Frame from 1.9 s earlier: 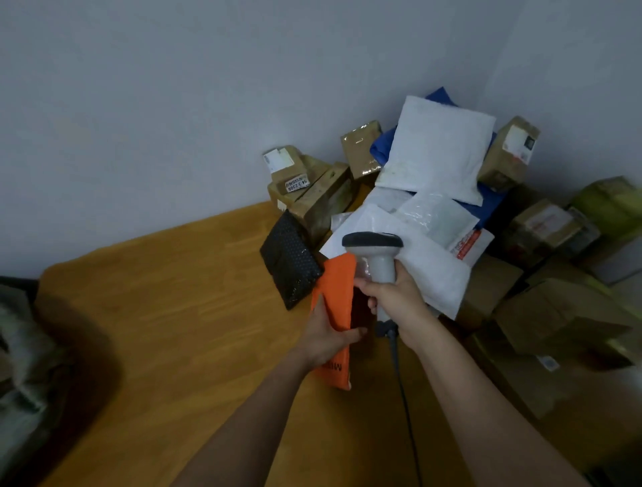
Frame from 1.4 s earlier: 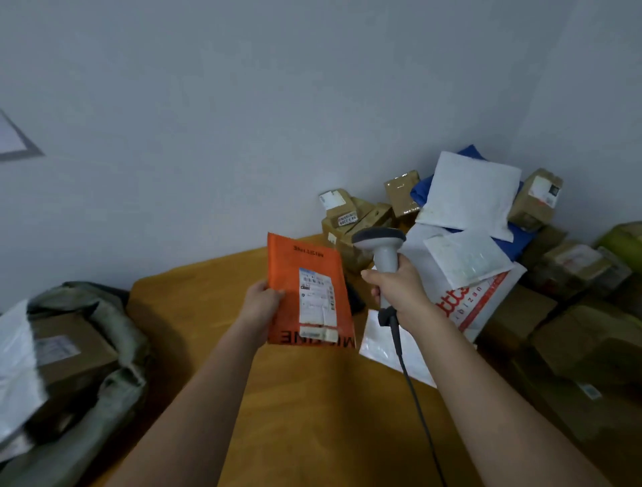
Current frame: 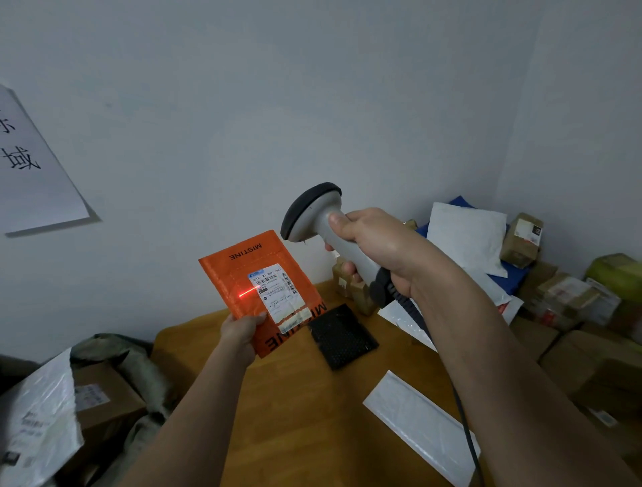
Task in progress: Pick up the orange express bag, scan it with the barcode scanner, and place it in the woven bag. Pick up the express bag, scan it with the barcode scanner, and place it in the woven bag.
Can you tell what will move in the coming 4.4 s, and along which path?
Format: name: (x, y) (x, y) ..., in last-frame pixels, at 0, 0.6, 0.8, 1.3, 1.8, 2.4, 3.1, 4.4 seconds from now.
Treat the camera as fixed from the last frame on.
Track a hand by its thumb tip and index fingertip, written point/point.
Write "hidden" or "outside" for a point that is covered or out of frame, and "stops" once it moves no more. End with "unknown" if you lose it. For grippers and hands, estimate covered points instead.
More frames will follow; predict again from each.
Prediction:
gray barcode scanner: (329, 226) (344, 219) (350, 219) (365, 238) (271, 331) (117, 376) (121, 370) (447, 331)
orange express bag: (263, 291) (270, 289) (272, 289) (284, 299) (210, 350) (87, 392) (24, 461) (24, 461)
narrow white express bag: (421, 426) (421, 426) (421, 426) (421, 426) (421, 426) (421, 426) (421, 426) (407, 385)
green woven sack: (90, 412) (90, 412) (90, 412) (90, 412) (90, 412) (49, 483) (58, 479) (94, 425)
left hand: (268, 317)/(257, 309) (275, 314)/(265, 307) (278, 314)/(268, 308) (286, 325)/(279, 320) (190, 387)/(198, 382) outside outside (383, 412)/(387, 410)
right hand: (328, 212)/(324, 230) (345, 203)/(340, 223) (352, 203)/(346, 223) (354, 232)/(353, 246) (252, 356)/(262, 348) (98, 398)/(110, 389) (105, 390)/(115, 381) (433, 343)/(436, 333)

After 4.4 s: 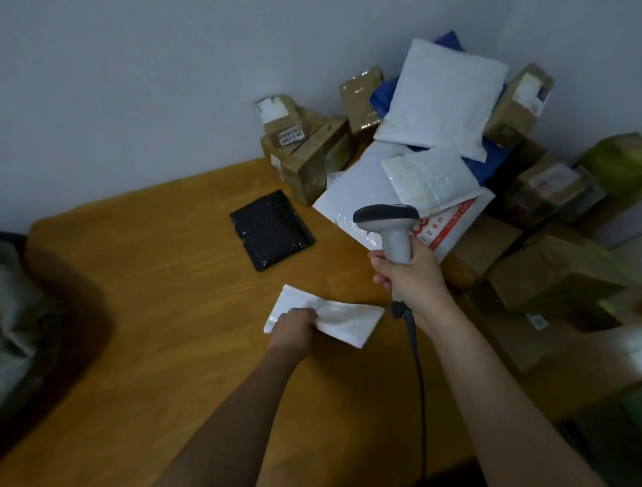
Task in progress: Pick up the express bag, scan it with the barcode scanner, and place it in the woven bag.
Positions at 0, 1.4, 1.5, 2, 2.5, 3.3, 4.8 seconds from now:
gray barcode scanner: (393, 239) (367, 111) (367, 96) (278, 181) (305, 177) (140, 56) (88, 131)
narrow white express bag: (325, 316) (235, 185) (237, 231) (247, 257) (246, 198) (146, 182) (121, 233)
left hand: (308, 319)/(315, 315) (177, 206)/(189, 202) (170, 201)/(189, 209) (202, 187)/(194, 151) (212, 242)/(223, 235) (129, 238)/(122, 218) (108, 289)/(98, 269)
right hand: (372, 255)/(379, 241) (317, 131)/(345, 118) (304, 124)/(345, 99) (244, 230)/(275, 199) (257, 206)/(284, 193) outside/(139, 111) (55, 85)/(88, 157)

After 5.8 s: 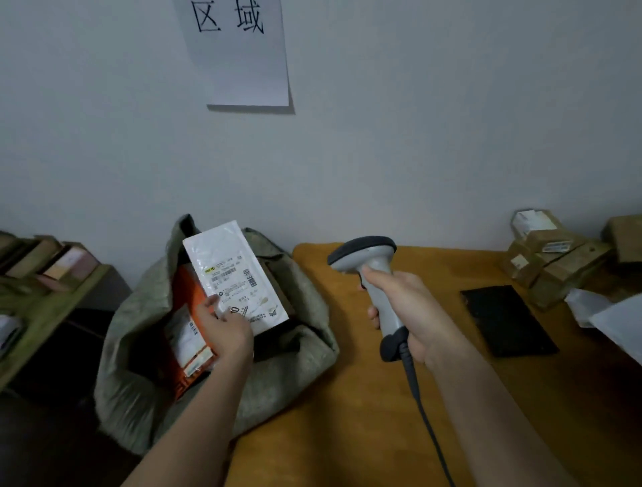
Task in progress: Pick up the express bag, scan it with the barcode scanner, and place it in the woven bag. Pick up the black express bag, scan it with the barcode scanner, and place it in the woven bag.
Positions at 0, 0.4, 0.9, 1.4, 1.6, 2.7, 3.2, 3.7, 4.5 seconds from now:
gray barcode scanner: (373, 276) (366, 298) (457, 293) outside (635, 291) (594, 339) (558, 372) (548, 377) (586, 379)
narrow white express bag: (235, 279) (225, 299) (229, 307) stops
black express bag: (508, 320) (508, 320) (508, 320) (508, 320) (516, 316) (460, 364) (460, 382) (456, 388) (459, 389)
left hand: (224, 318)/(218, 296) (227, 327)/(223, 317) (298, 309)/(282, 292) (501, 334)/(482, 312) (516, 344)/(504, 318) (471, 404)/(464, 398) (468, 434)/(452, 395) (461, 417)/(426, 413) (448, 427)/(431, 416)
right hand: (359, 265)/(357, 281) (352, 295)/(350, 308) (441, 291)/(438, 294) (625, 298)/(621, 297) (621, 293)/(615, 291) (578, 338)/(576, 338) (560, 358)/(539, 369) (546, 363)/(533, 379) (585, 370)/(568, 393)

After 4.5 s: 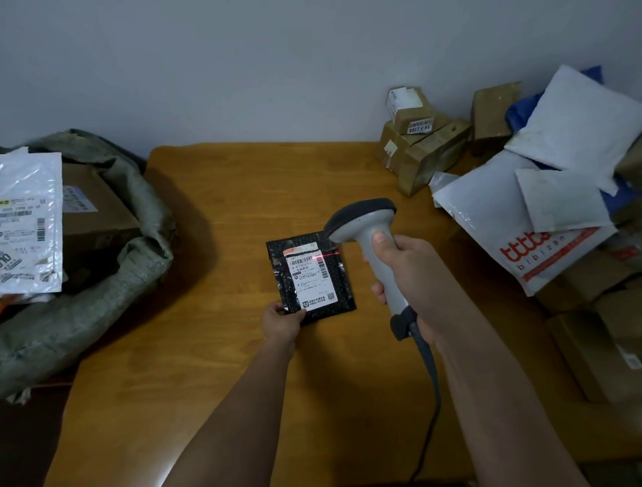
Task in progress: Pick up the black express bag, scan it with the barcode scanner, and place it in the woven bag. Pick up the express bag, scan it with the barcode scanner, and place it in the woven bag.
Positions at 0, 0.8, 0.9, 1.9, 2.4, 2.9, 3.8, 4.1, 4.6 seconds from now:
gray barcode scanner: (373, 241) (352, 217) (354, 216) (166, 212) (177, 229) (229, 214) (536, 162) (546, 168) (467, 172)
black express bag: (310, 277) (272, 255) (274, 255) (68, 231) (84, 233) (117, 228) (87, 237) stops
white express bag with red print: (512, 221) (512, 221) (512, 221) (512, 221) (512, 221) (512, 221) (512, 221) (506, 219) (377, 171)
small white padded envelope: (562, 199) (562, 199) (562, 199) (562, 199) (562, 199) (562, 199) (562, 199) (562, 199) (437, 188)
green woven sack: (80, 261) (80, 261) (80, 261) (69, 261) (90, 261) (63, 261) stops
left hand: (304, 312)/(289, 306) (275, 302)/(264, 300) (270, 302)/(260, 300) outside outside (52, 250)/(36, 232) (457, 206)/(426, 207) (448, 201)/(445, 201) (310, 176)/(309, 168)
right hand: (371, 231)/(360, 257) (350, 205)/(340, 239) (347, 200)/(335, 233) (129, 221)/(143, 216) (146, 243)/(148, 238) (196, 226)/(207, 223) (511, 170)/(518, 161) (522, 177)/(527, 167) (452, 179)/(450, 176)

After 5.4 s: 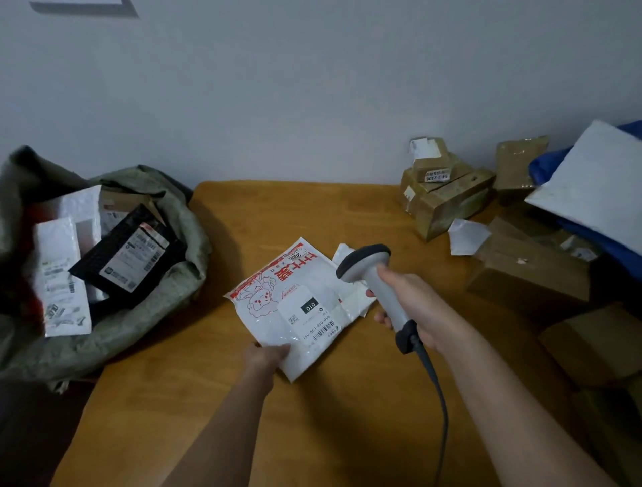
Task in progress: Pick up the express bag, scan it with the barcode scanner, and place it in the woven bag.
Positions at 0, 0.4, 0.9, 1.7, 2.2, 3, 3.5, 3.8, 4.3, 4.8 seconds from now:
gray barcode scanner: (375, 279) (370, 278) (386, 290) (387, 282) (412, 285) (475, 265) (451, 259) (400, 246) (246, 249) (173, 220)
white express bag with red print: (293, 306) (283, 302) (306, 315) (327, 351) (327, 348) (333, 327) (318, 324) (297, 314) (145, 248) (78, 217)
green woven sack: (100, 276) (100, 276) (100, 276) (100, 276) (100, 276) (100, 276) (100, 276) (100, 276) (100, 276) (141, 287)
left hand: (293, 350)/(277, 342) (295, 343)/(292, 348) (304, 353)/(292, 335) (308, 366)/(294, 367) (302, 363)/(296, 365) (305, 347)/(297, 349) (287, 348)/(280, 350) (265, 342)/(261, 341) (146, 274)/(154, 273) (21, 265)/(24, 256)
right hand: (374, 264)/(367, 281) (371, 263)/(361, 284) (386, 277)/(375, 296) (386, 270)/(380, 285) (413, 268)/(398, 293) (486, 240)/(456, 274) (459, 234)/(432, 261) (403, 222)/(376, 255) (206, 259)/(236, 264) (138, 228)/(161, 229)

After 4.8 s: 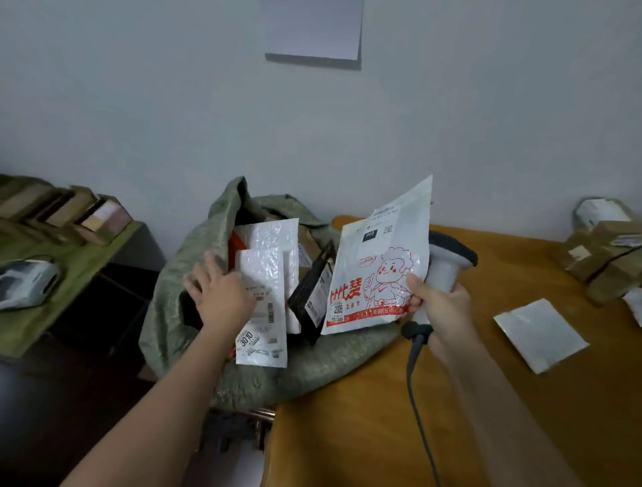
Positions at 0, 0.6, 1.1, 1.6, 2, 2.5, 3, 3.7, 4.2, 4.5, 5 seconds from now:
gray barcode scanner: (441, 271) (349, 246) (337, 273) (380, 334) (387, 299) (424, 216) (381, 226) (392, 255) (408, 183) (421, 202) (397, 221)
black express bag: (313, 293) (313, 293) (321, 304) (330, 317) (297, 255) (297, 255) (297, 255) (297, 255) (297, 255) hidden hidden
white express bag with red print: (379, 263) (274, 227) (234, 255) stops
green woven sack: (263, 311) (260, 315) (258, 311) (261, 312) (265, 309) (267, 293) (266, 297) (285, 305) (279, 272) (277, 282) (272, 298)
left hand: (242, 291)/(238, 281) (189, 248)/(160, 218) (191, 248)/(163, 217) (234, 287)/(175, 268) (200, 298)/(196, 283) (167, 218)/(177, 223) (204, 210)/(208, 231) (251, 213)/(246, 204) (196, 134)/(201, 139) (185, 163)/(188, 169) (193, 235)/(187, 227)
right hand: (405, 276)/(412, 276) (313, 255)/(323, 259) (312, 279)/(319, 278) (350, 334)/(359, 334) (358, 308)/(371, 304) (382, 230)/(406, 225) (351, 234)/(370, 232) (366, 260)/(386, 266) (377, 202)/(392, 193) (387, 213)/(406, 210) (363, 233)/(381, 233)

